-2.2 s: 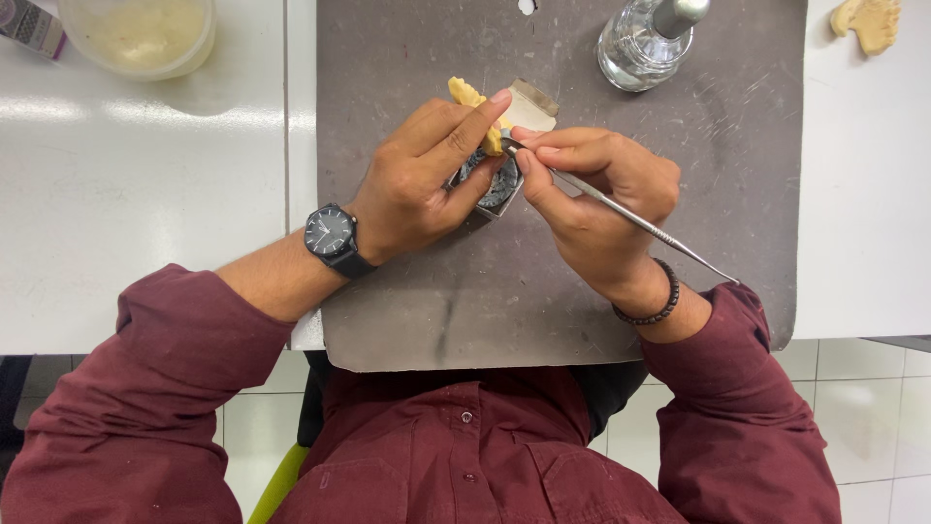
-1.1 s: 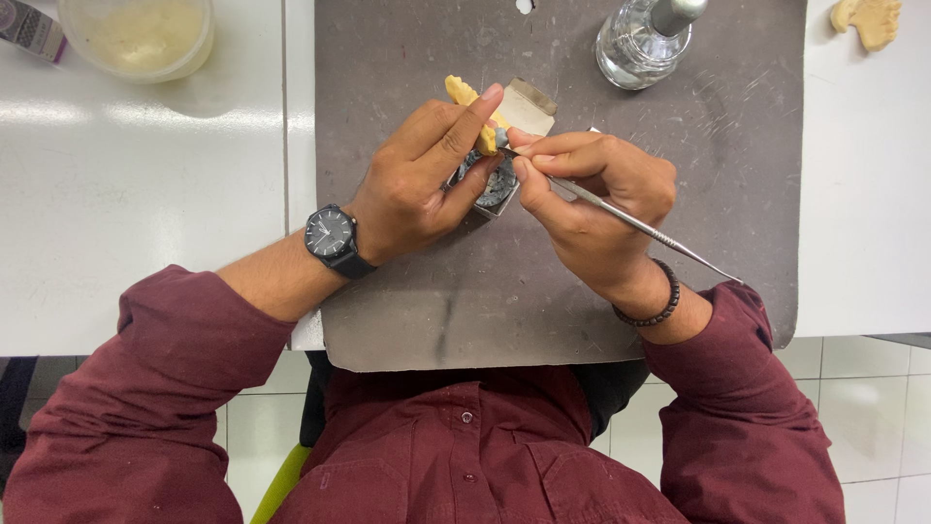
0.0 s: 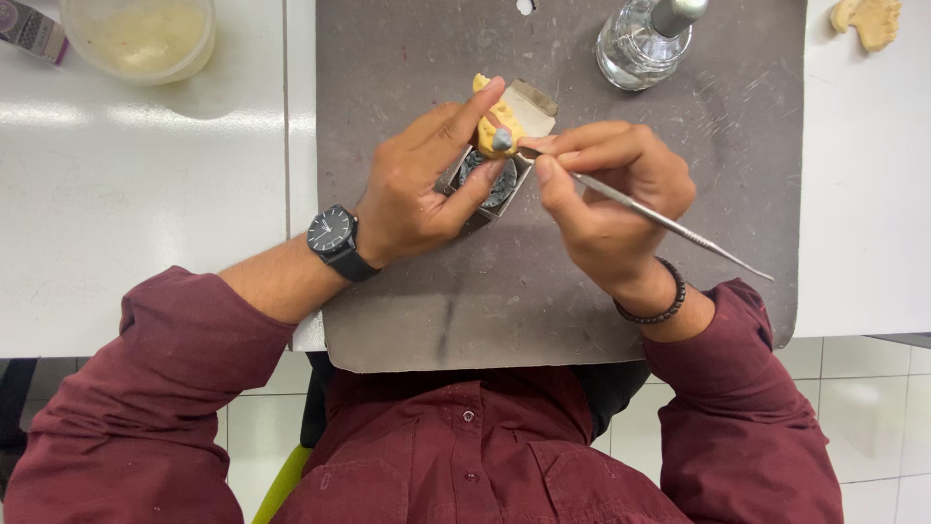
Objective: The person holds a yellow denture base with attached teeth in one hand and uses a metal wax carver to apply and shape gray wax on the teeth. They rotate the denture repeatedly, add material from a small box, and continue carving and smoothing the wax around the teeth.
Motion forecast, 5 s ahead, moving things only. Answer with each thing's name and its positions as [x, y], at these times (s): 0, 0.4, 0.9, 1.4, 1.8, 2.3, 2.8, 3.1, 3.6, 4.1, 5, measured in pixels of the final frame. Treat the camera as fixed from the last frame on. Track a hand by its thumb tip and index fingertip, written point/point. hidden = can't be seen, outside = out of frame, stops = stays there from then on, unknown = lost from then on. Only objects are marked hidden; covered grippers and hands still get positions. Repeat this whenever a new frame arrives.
yellow dental arch model: [496, 121] [487, 124] [484, 124] [465, 97] [458, 72] [448, 60] [401, 52] [366, 14] [407, 59] [402, 47] [423, 73]
metal wax carver: [644, 213] [634, 162] [628, 163] [604, 172] [593, 168] [573, 158] [531, 88] [479, 79] [519, 128] [523, 125] [517, 133]
left hand: [497, 161]/[493, 86] [480, 157]/[475, 79] [475, 154]/[464, 78] [476, 136]/[468, 59] [475, 123]/[481, 49] [466, 109]/[457, 27] [403, 76]/outside [393, 72]/outside [418, 95]/[403, 17] [433, 86]/outside [396, 126]/[381, 72]
right hand: [542, 153]/[570, 158] [541, 119]/[566, 120] [539, 122]/[560, 119] [519, 129]/[540, 128] [498, 112]/[517, 112] [489, 111]/[510, 112] [454, 45]/[473, 42] [404, 40]/[422, 42] [436, 83]/[458, 89] [434, 76]/[456, 85] [430, 87]/[447, 89]

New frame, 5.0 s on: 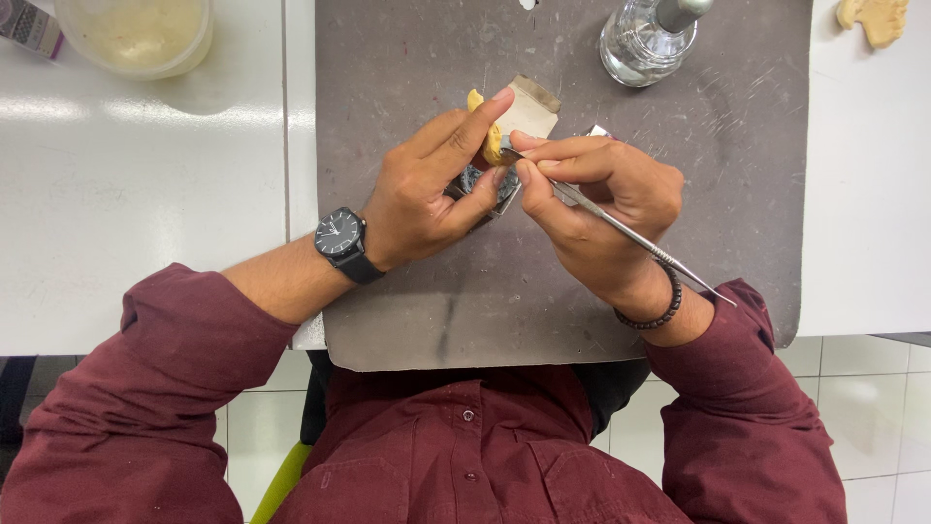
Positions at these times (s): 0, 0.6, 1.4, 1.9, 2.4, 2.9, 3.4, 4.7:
yellow dental arch model: [489, 130] [363, 236] [368, 226] [393, 216] [392, 217] [380, 218] [371, 220] [372, 225]
metal wax carver: [618, 226] [411, 245] [415, 239] [425, 235] [422, 237] [414, 239] stops
left hand: [451, 183]/[444, 129] [374, 225]/[378, 201] [363, 212]/[381, 217] [380, 223]/[388, 209] [387, 232]/[388, 212] [391, 231]/[375, 210] [389, 229]/[373, 210] [388, 232]/[370, 216]
right hand: [512, 163]/[535, 169] [389, 221]/[390, 218] [403, 223]/[399, 219] [402, 216]/[404, 209] [400, 220]/[403, 212] [390, 225]/[392, 214] [404, 216]/[394, 213] [390, 229]/[395, 230]

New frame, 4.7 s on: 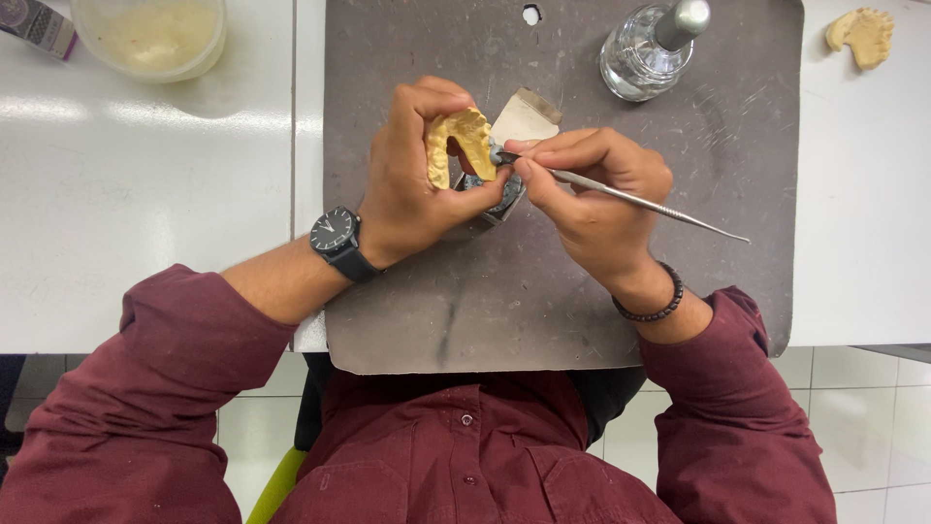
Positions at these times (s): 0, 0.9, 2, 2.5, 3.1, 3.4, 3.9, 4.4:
yellow dental arch model: [460, 141] [473, 154] [479, 155] [475, 161] [468, 171] [467, 166] [453, 182] [457, 173]
metal wax carver: [623, 195] [605, 224] [607, 225] [606, 240] [591, 252] [596, 245] [575, 260] [586, 256]
left hand: [508, 174]/[461, 103] [515, 177]/[469, 117] [526, 176]/[477, 117] [520, 185]/[473, 126] [513, 196]/[473, 133] [509, 198]/[471, 133] [502, 205]/[461, 141] [500, 202]/[462, 134]
right hand: [526, 158]/[546, 161] [517, 173]/[537, 181] [523, 177]/[541, 182] [519, 193]/[538, 200] [512, 208]/[530, 210] [513, 202]/[533, 205] [498, 214]/[517, 219] [508, 214]/[527, 219]

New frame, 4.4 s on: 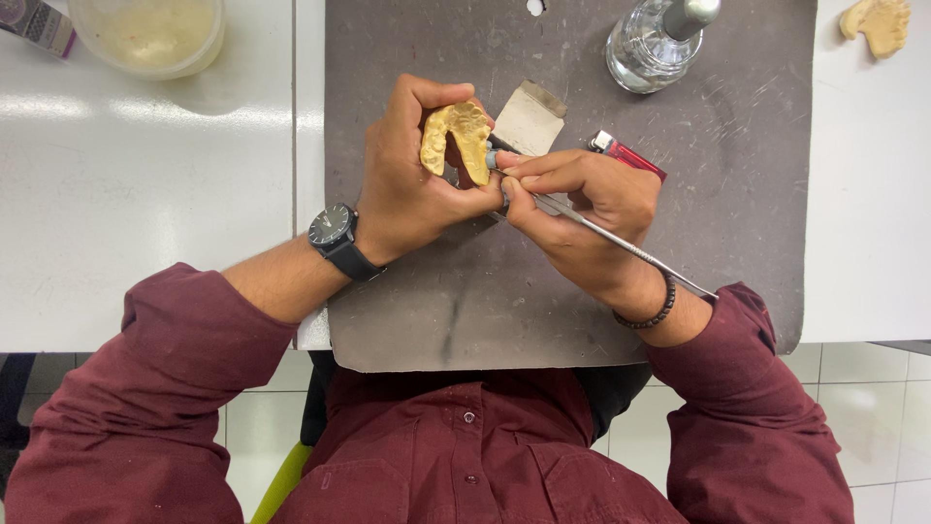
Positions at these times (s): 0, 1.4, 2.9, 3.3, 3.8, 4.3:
yellow dental arch model: [457, 137] [438, 120] [448, 162] [448, 164] stops
metal wax carver: [605, 233] [613, 164] [565, 192] stops
left hand: [506, 172]/[463, 89] [486, 169]/[458, 74] [484, 163]/[453, 123] stops
right hand: [515, 185]/[537, 189] [590, 118]/[529, 117] [489, 156]/[505, 162] [488, 155]/[505, 164] [489, 153]/[506, 161] [487, 162]/[508, 171]

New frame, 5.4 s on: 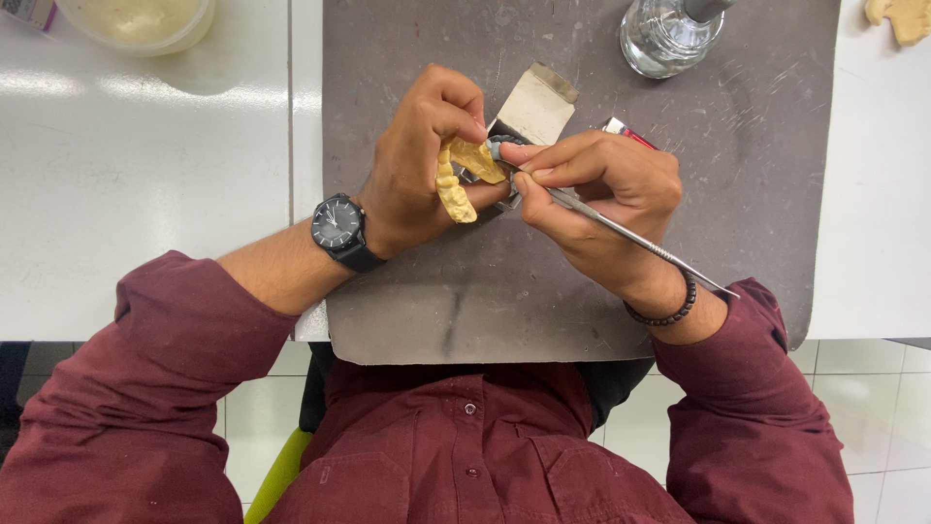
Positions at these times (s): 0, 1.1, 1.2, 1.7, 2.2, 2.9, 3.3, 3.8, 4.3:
yellow dental arch model: [465, 172] [454, 114] [454, 117] [473, 144] [479, 132] [486, 102] stops
metal wax carver: [617, 229] [704, 174] [695, 171] [624, 174] [603, 187] [639, 164] [609, 179] [674, 139] [632, 153]
left hand: [513, 174]/[478, 125] [511, 156]/[454, 77] [511, 151]/[450, 83] [512, 179]/[486, 92] [519, 170]/[486, 79] [517, 160]/[489, 63] [511, 150]/[491, 54] [517, 157]/[505, 49] [516, 151]/[501, 45]
right hand: [520, 173]/[547, 187] [641, 124]/[557, 137] [671, 125]/[563, 145] [522, 168]/[533, 141] [519, 169]/[537, 119] [578, 107]/[570, 97] [544, 139]/[548, 122] [547, 144]/[573, 148] [539, 136]/[541, 119]

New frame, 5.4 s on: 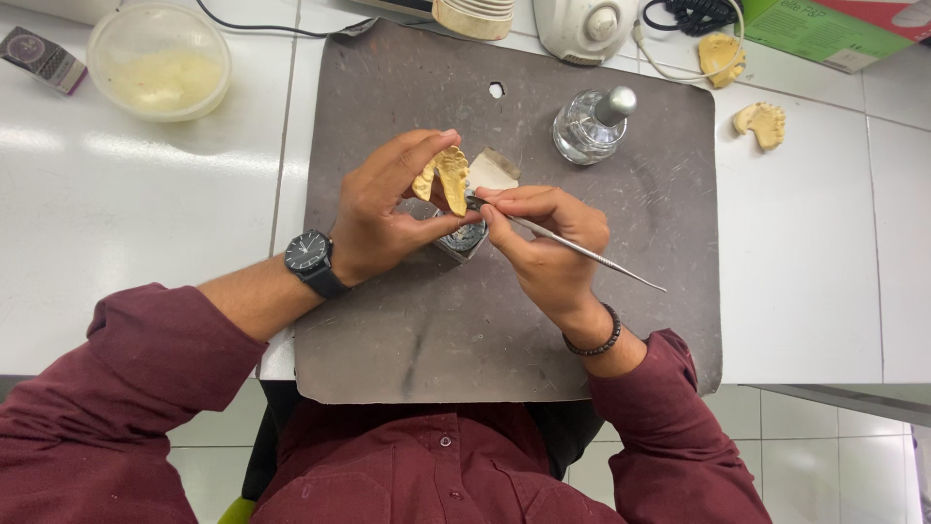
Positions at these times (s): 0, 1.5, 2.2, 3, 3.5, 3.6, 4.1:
metal wax carver: [567, 243] [558, 257] [557, 260] [555, 264] stops

